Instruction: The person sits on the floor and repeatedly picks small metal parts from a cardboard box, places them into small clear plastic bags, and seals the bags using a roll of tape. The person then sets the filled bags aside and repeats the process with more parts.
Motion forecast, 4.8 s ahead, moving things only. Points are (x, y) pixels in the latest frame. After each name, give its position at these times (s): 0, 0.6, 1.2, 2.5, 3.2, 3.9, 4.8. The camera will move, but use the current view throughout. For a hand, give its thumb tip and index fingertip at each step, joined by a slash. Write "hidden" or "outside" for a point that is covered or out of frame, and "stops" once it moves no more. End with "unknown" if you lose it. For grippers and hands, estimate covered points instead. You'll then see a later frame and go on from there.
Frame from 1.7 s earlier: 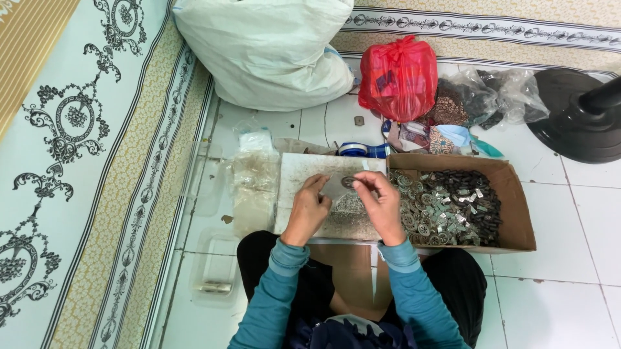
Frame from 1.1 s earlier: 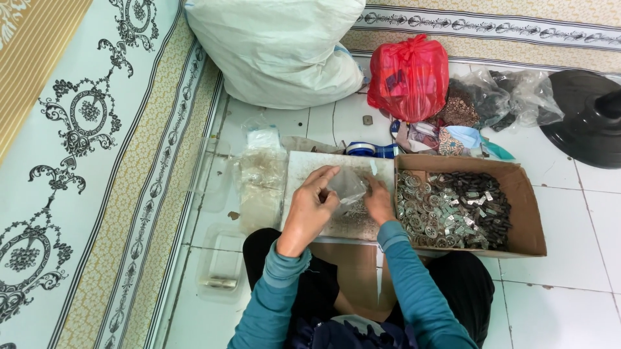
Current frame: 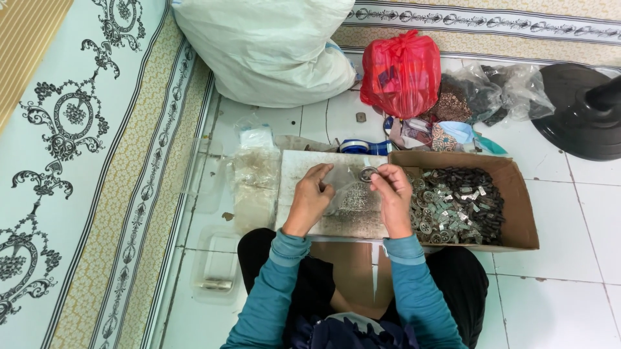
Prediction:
small clear plastic bag: (347, 184) (333, 192) (316, 189) (331, 230) (331, 226) (326, 174) (333, 228)
left hand: (327, 186)/(329, 165) (321, 187)/(323, 164) (294, 186)/(296, 165) (328, 213)/(330, 193) (320, 196)/(321, 189) (301, 196)/(305, 180) (345, 223)/(349, 202)
right hand: (372, 175)/(377, 169) (330, 213)/(338, 192) (320, 187)/(316, 184) (337, 229)/(330, 223) (339, 230)/(333, 224) (345, 159)/(339, 157) (345, 244)/(338, 239)

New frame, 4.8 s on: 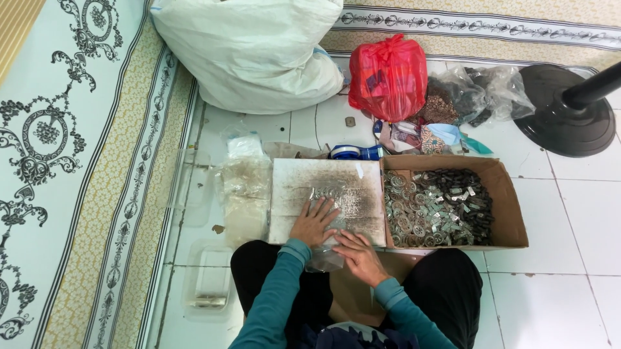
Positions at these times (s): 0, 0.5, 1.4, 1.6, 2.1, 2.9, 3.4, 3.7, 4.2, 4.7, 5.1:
small clear plastic bag: (326, 238) (331, 216) (326, 212) (323, 211) (323, 212) (324, 211) (324, 214) (326, 208) (328, 204) stops
left hand: (337, 231)/(340, 210) (303, 235)/(317, 222) (310, 226)/(309, 223) (310, 227)/(309, 224) (311, 228)/(312, 224) (335, 242)/(325, 216) (324, 235)/(321, 232) (322, 229)/(320, 220) (321, 211)/(319, 212) (319, 206)/(312, 208) (316, 203)/(309, 204)
right hand: (339, 253)/(332, 249) (347, 238)/(344, 236) (329, 221)/(325, 216) (320, 220)/(312, 210) (324, 225)/(317, 212) (331, 226)/(327, 217) (325, 245)/(329, 216) (332, 228)/(332, 222) (336, 211)/(337, 213) (334, 206)/(339, 208) (332, 207)/(342, 205)

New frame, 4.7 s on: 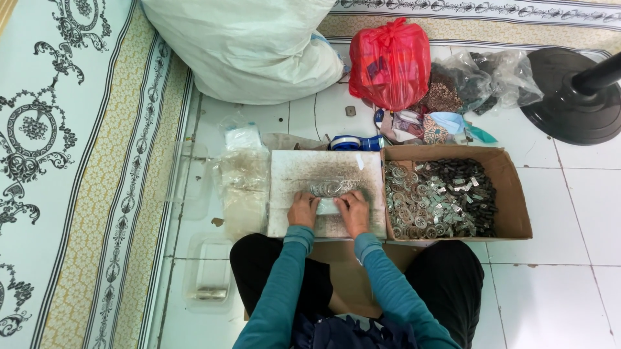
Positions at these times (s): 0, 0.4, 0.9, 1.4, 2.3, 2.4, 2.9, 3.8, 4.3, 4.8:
small clear plastic bag: (329, 195) (328, 195) (328, 195) (329, 195) (328, 207) stops
left hand: (320, 198)/(313, 200) (317, 195)/(310, 196) (323, 214)/(326, 207) (325, 210)/(326, 208) (320, 221)/(315, 221) (318, 218)/(313, 220) (316, 223)/(319, 220) (313, 212)/(323, 209) (311, 211)/(323, 209) (305, 216)/(324, 207)
right hand: (335, 199)/(341, 200) (334, 200)/(343, 197) (335, 198)/(342, 199) (333, 213)/(335, 204) (344, 218)/(344, 217) (344, 215)/(346, 216) (344, 216)/(342, 215) (341, 206)/(346, 207) (363, 166)/(366, 165) (375, 135)/(372, 135)

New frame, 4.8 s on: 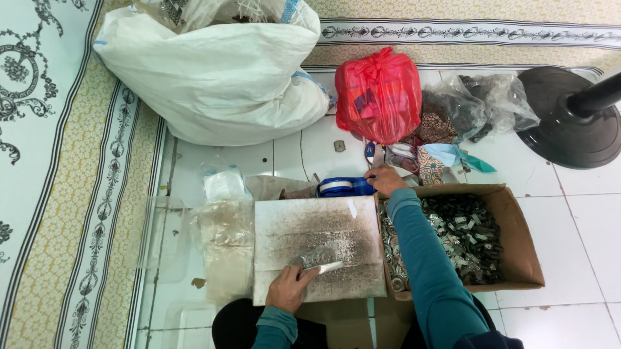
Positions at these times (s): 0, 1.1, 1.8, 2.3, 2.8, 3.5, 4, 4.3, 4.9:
small clear plastic bag: (322, 262) (323, 261) (322, 261) (322, 262) (314, 267) (316, 268) (313, 266) (279, 280) outside
piece of clear tape: hidden hidden (379, 172) (339, 215) (311, 259) hidden hidden hidden hidden
left hand: (296, 278)/(316, 268) (294, 279)/(316, 265) (294, 281)/(316, 266) (304, 273)/(314, 271) (306, 277)/(307, 284) (305, 280)/(311, 280) (302, 274)/(314, 269) (267, 277)/(275, 270) outside/(156, 345)
right hand: (368, 179)/(364, 179) (383, 178)/(379, 166) (385, 173)/(383, 160) (341, 234)/(332, 208) (329, 266)/(304, 254) (323, 267)/(319, 224) (321, 273)/(321, 257) (288, 288)/(287, 284) outside

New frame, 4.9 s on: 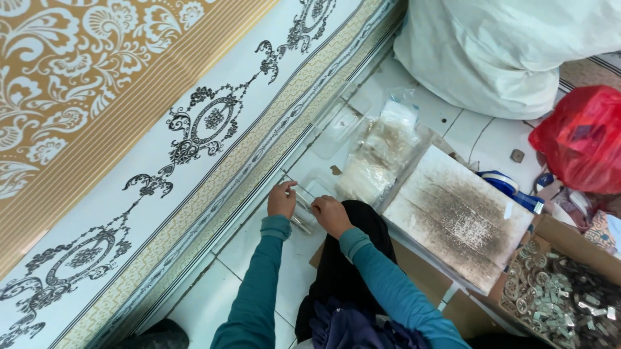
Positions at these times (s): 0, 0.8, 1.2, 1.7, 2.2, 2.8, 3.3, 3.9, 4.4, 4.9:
small clear plastic bag: (302, 197) (306, 210) (309, 217) stops
round metal buckle: hidden hidden hidden hidden hidden hidden (539, 272) (483, 220) stops
left hand: (292, 191)/(296, 183) (309, 207)/(311, 196) (434, 218)/(446, 216) (508, 279)/(518, 278) (519, 283)/(522, 276) (524, 277)/(530, 262) (541, 272)/(545, 267) (482, 223)/(485, 214) (515, 283)/(526, 279) (534, 283)/(529, 279)
right hand: (313, 206)/(313, 206) (331, 215)/(324, 210) (466, 236)/(465, 227) (561, 288)/(557, 279) (549, 281)/(555, 272) (529, 273)/(528, 269) (555, 280)/(553, 278) (496, 228)/(503, 227) (524, 290)/(525, 281) (544, 284)/(546, 282)

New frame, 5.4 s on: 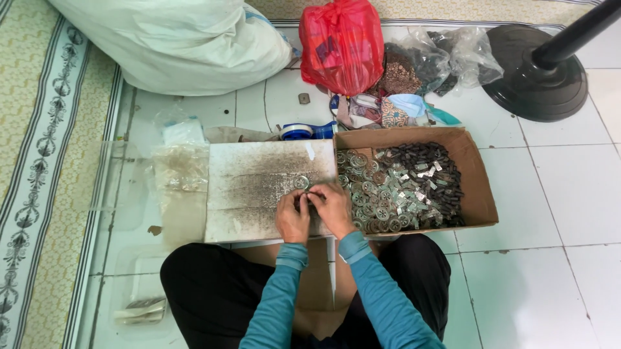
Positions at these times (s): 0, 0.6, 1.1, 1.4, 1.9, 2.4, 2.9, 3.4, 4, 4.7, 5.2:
round metal buckle: hidden hidden hidden (355, 185) (303, 202) stops
round metal buckle: hidden hidden hidden hidden hidden hidden (374, 197) (311, 202) (296, 213) stops
left hand: (305, 196)/(301, 194) (365, 207)/(368, 188) (361, 197)/(361, 186) (356, 187)/(359, 176) (299, 203)/(298, 191) (370, 207)/(376, 198) (367, 206)/(370, 206) (312, 209)/(311, 199) (354, 205)/(362, 194) (358, 193)/(354, 192) (343, 197)/(336, 176)
right hand: (307, 195)/(311, 190) (370, 198)/(370, 189) (369, 192)/(369, 187) (360, 185)/(360, 180) (304, 200)/(303, 196) (374, 196)/(372, 189) (374, 199)/(373, 196) (313, 203)/(313, 197) (364, 191)/(363, 185) (359, 186)/(359, 178) (344, 186)/(343, 176)

